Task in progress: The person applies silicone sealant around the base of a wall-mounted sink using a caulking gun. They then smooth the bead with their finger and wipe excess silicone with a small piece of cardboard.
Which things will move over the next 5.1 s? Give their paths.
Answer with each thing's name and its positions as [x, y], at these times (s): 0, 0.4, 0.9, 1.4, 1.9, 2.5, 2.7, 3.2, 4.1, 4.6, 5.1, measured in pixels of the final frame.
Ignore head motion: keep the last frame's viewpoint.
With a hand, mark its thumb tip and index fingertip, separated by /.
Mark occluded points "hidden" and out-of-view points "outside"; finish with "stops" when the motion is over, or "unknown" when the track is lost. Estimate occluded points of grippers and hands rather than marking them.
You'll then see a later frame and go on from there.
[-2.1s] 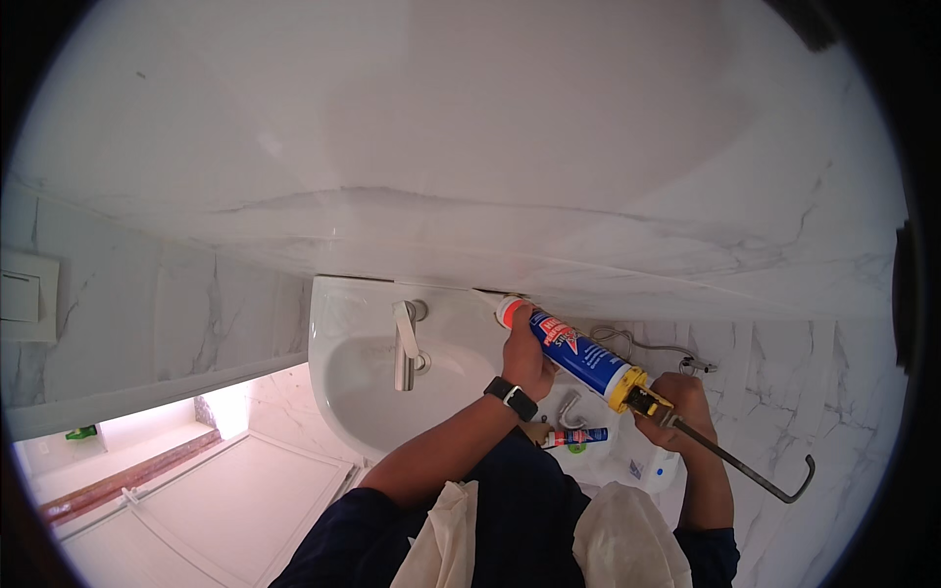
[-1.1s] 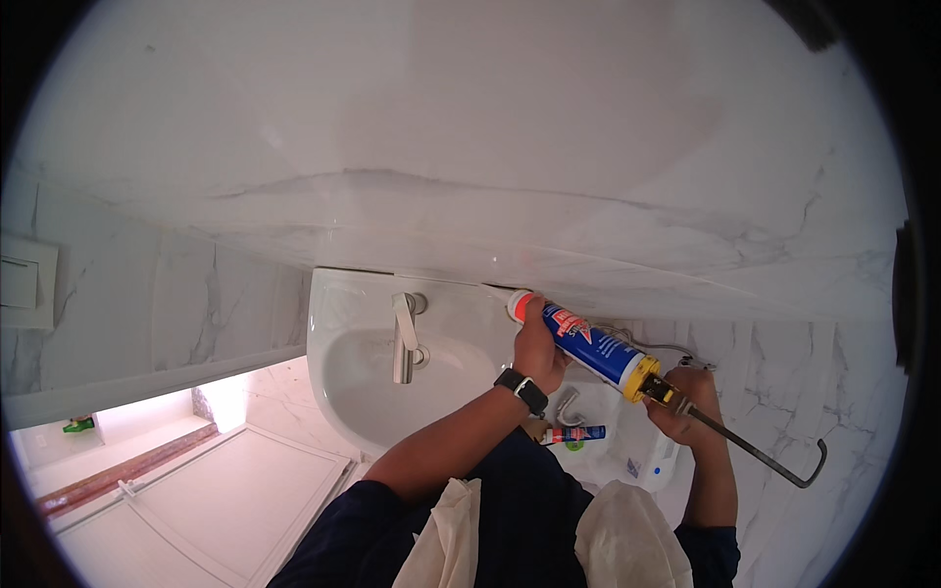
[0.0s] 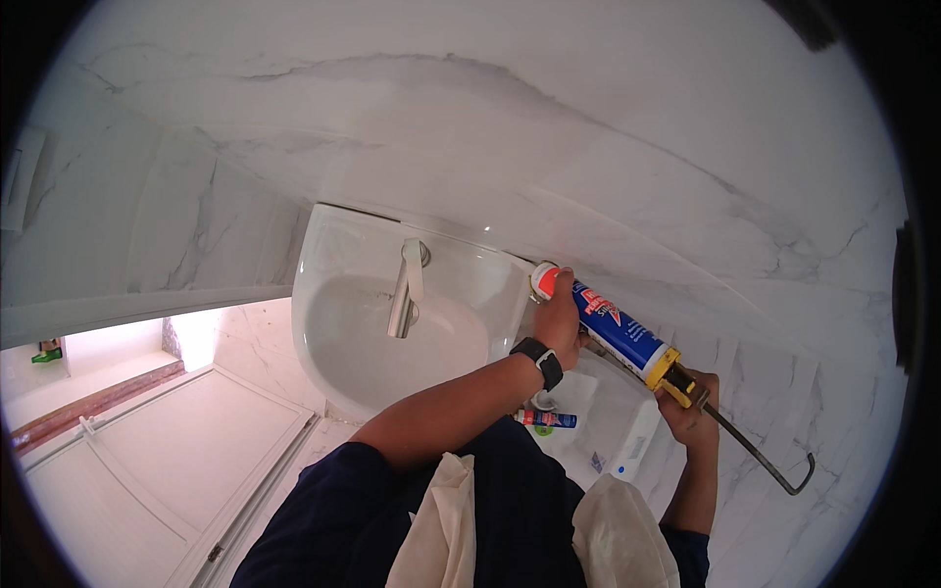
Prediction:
yellow caulking gun with blue sealant cartridge: [634, 344] [632, 345] [635, 343] [636, 344] [635, 346] [634, 345] [632, 345] [632, 345] [629, 348] [621, 350] [607, 343]
right hand: [656, 392]/[667, 390] [658, 398]/[660, 386] [655, 390]/[663, 384] [655, 388]/[662, 383] [652, 389]/[661, 382] [651, 390]/[660, 382] [648, 390]/[658, 383] [647, 390]/[657, 382] [644, 391]/[654, 380] [639, 389]/[645, 381] [621, 389]/[627, 375]

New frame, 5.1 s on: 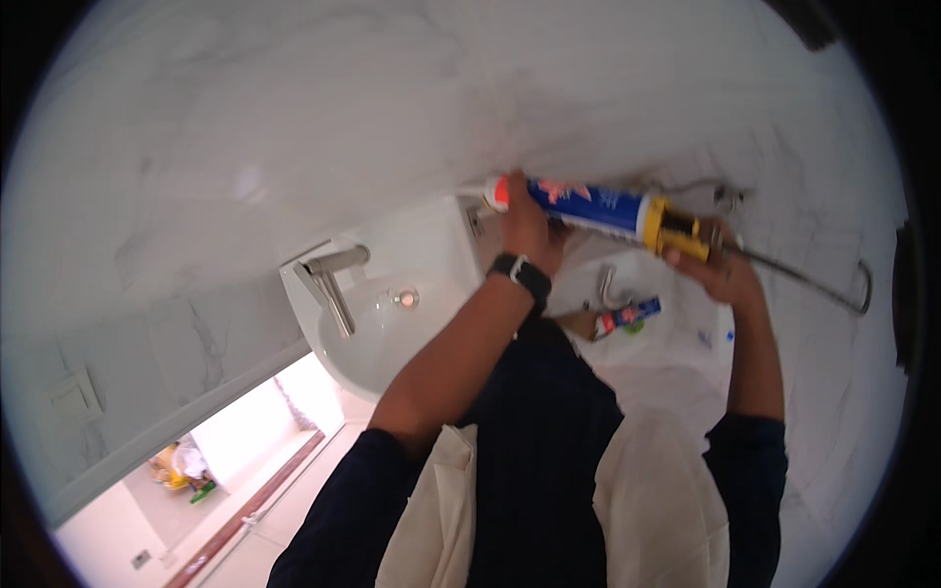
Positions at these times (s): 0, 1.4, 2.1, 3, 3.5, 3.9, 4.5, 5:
yellow caulking gun with blue sealant cartridge: [617, 212] [615, 239] [597, 254] [573, 275] [564, 281] stops
left hand: [515, 170]/[544, 177] [529, 186]/[546, 200] [534, 198]/[540, 217] [535, 224]/[520, 232] [529, 231]/[517, 238] stops
right hand: [662, 259]/[671, 233] [646, 275]/[648, 256] [625, 289]/[616, 284] [594, 306]/[574, 320] [587, 314]/[567, 326] [583, 319]/[568, 319] [579, 321]/[563, 321] [575, 320]/[559, 319]

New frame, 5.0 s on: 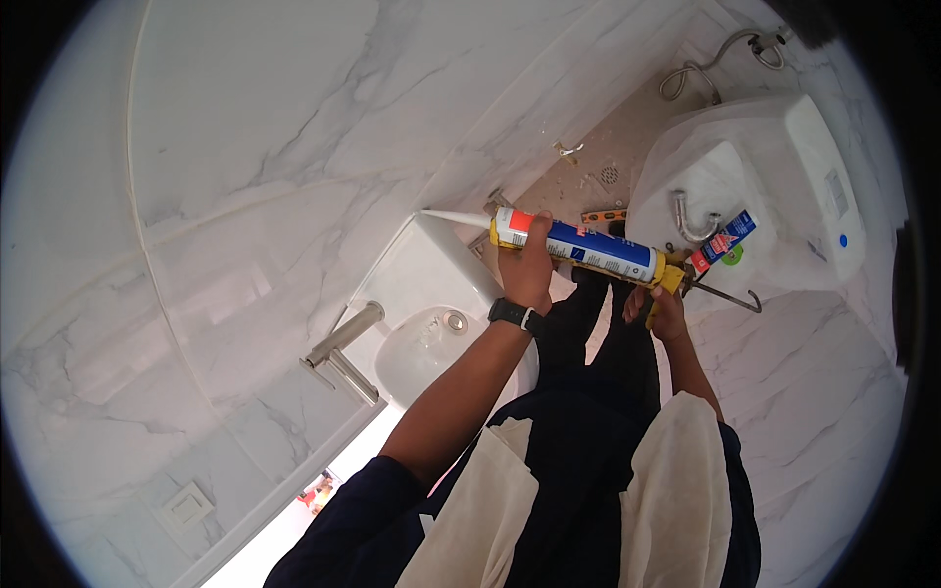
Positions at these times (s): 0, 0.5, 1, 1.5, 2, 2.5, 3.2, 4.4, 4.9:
yellow caulking gun with blue sealant cartridge: [616, 253] [613, 253] [613, 251] [612, 252] [610, 251] [608, 249] [603, 246] [395, 490] [215, 501]
left hand: [543, 213]/[538, 220] [543, 215]/[539, 221] [541, 214]/[539, 221] [539, 213]/[538, 220] [540, 211]/[537, 218] [540, 211]/[538, 218] [541, 209]/[540, 221] [283, 474]/[316, 451] [263, 461]/[293, 448]
right hand: [654, 288]/[637, 289] [652, 288]/[635, 288] [650, 287]/[635, 289] [648, 285]/[634, 284] [646, 281]/[631, 281] [644, 280]/[630, 278] [644, 280]/[627, 284] [507, 500]/[511, 365] [236, 530]/[201, 501]

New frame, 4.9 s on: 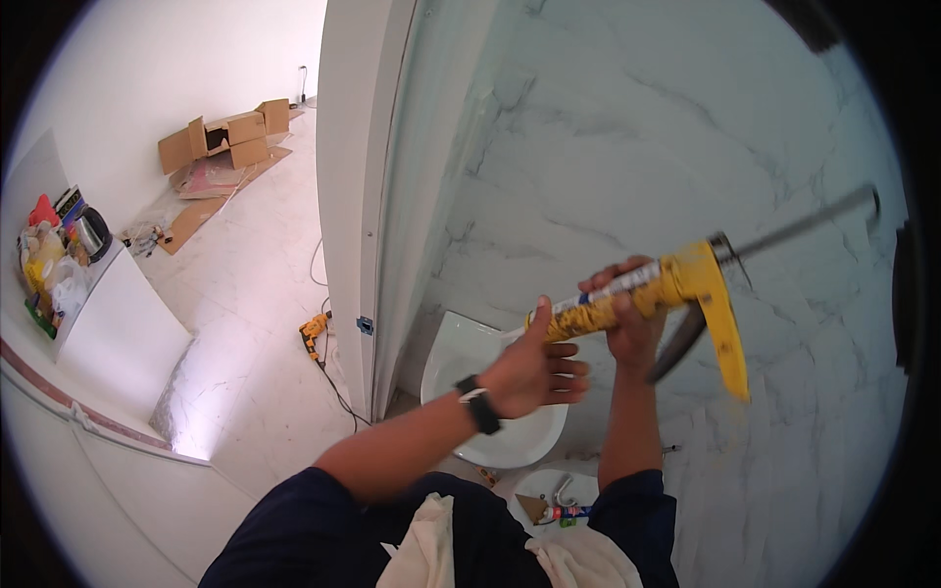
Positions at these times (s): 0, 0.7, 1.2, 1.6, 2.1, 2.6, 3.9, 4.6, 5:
yellow caulking gun with blue sealant cartridge: [632, 294] [371, 395] [358, 392] [382, 390] [410, 359] [404, 361] [404, 350] [403, 366] [404, 367]
left hand: [543, 305]/[571, 345] [265, 506]/[291, 427] [330, 421]/[319, 407] [346, 422]/[340, 405] [392, 379]/[376, 370] [385, 386]/[371, 385] [389, 370]/[375, 377] [373, 394]/[365, 374] [367, 389]/[362, 366]
right hand: [616, 301]/[623, 267] [346, 416]/[355, 373] [364, 393]/[357, 367] [412, 389]/[406, 361] [435, 370]/[433, 341] [435, 370]/[429, 343] [430, 365]/[424, 340] stops

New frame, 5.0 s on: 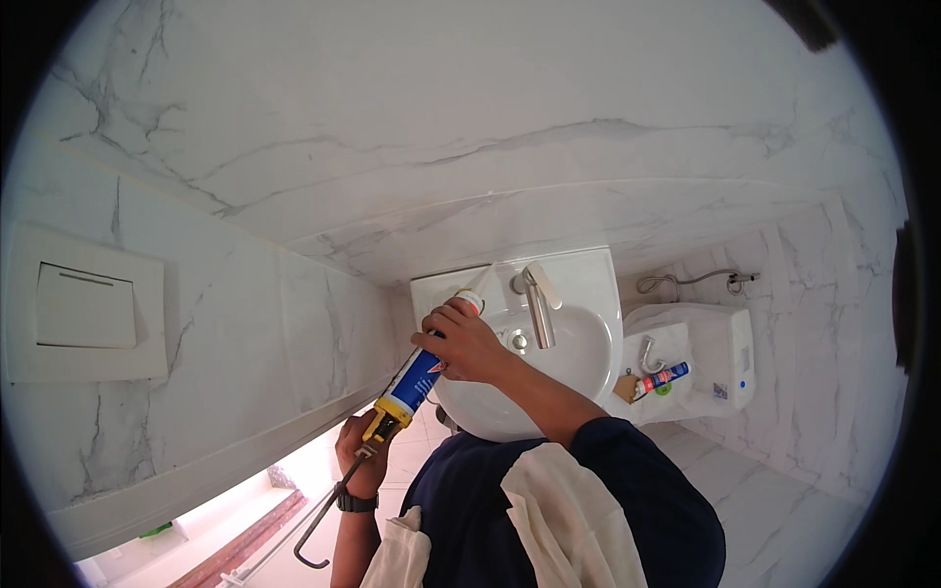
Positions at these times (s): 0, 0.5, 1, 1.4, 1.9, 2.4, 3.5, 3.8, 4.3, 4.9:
left hand: [395, 430]/[374, 412] [397, 437]/[377, 413] [397, 440]/[385, 411] [396, 431]/[382, 428] [391, 431]/[382, 426] [390, 430]/[378, 428] [386, 432]/[375, 434] [386, 439]/[376, 434] [385, 435]/[373, 438] [383, 442]/[373, 441]
right hand: [441, 364]/[416, 343] [441, 365]/[418, 346] [444, 363]/[421, 344] [443, 364]/[421, 344] [441, 364]/[420, 344] [438, 366]/[416, 346] [432, 366]/[407, 350] [431, 367]/[405, 352] [427, 367]/[403, 353] [424, 370]/[399, 356]

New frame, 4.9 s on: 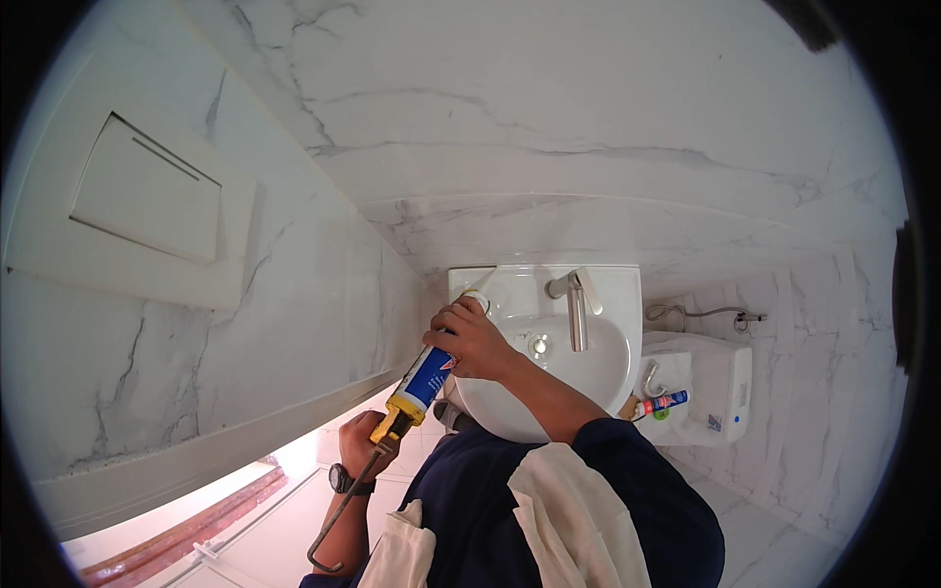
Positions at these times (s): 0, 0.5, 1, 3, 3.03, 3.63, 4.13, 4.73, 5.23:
left hand: [396, 429]/[386, 427] [394, 431]/[384, 429] [395, 433]/[384, 432] [399, 440]/[387, 443] [400, 440]/[387, 443] [406, 438]/[392, 438] [406, 438]/[393, 441] [406, 438]/[396, 441] [413, 438]/[405, 444]
right hand: [448, 360]/[428, 343] [444, 361]/[424, 344] [440, 362]/[421, 346] [438, 369]/[412, 357] stops

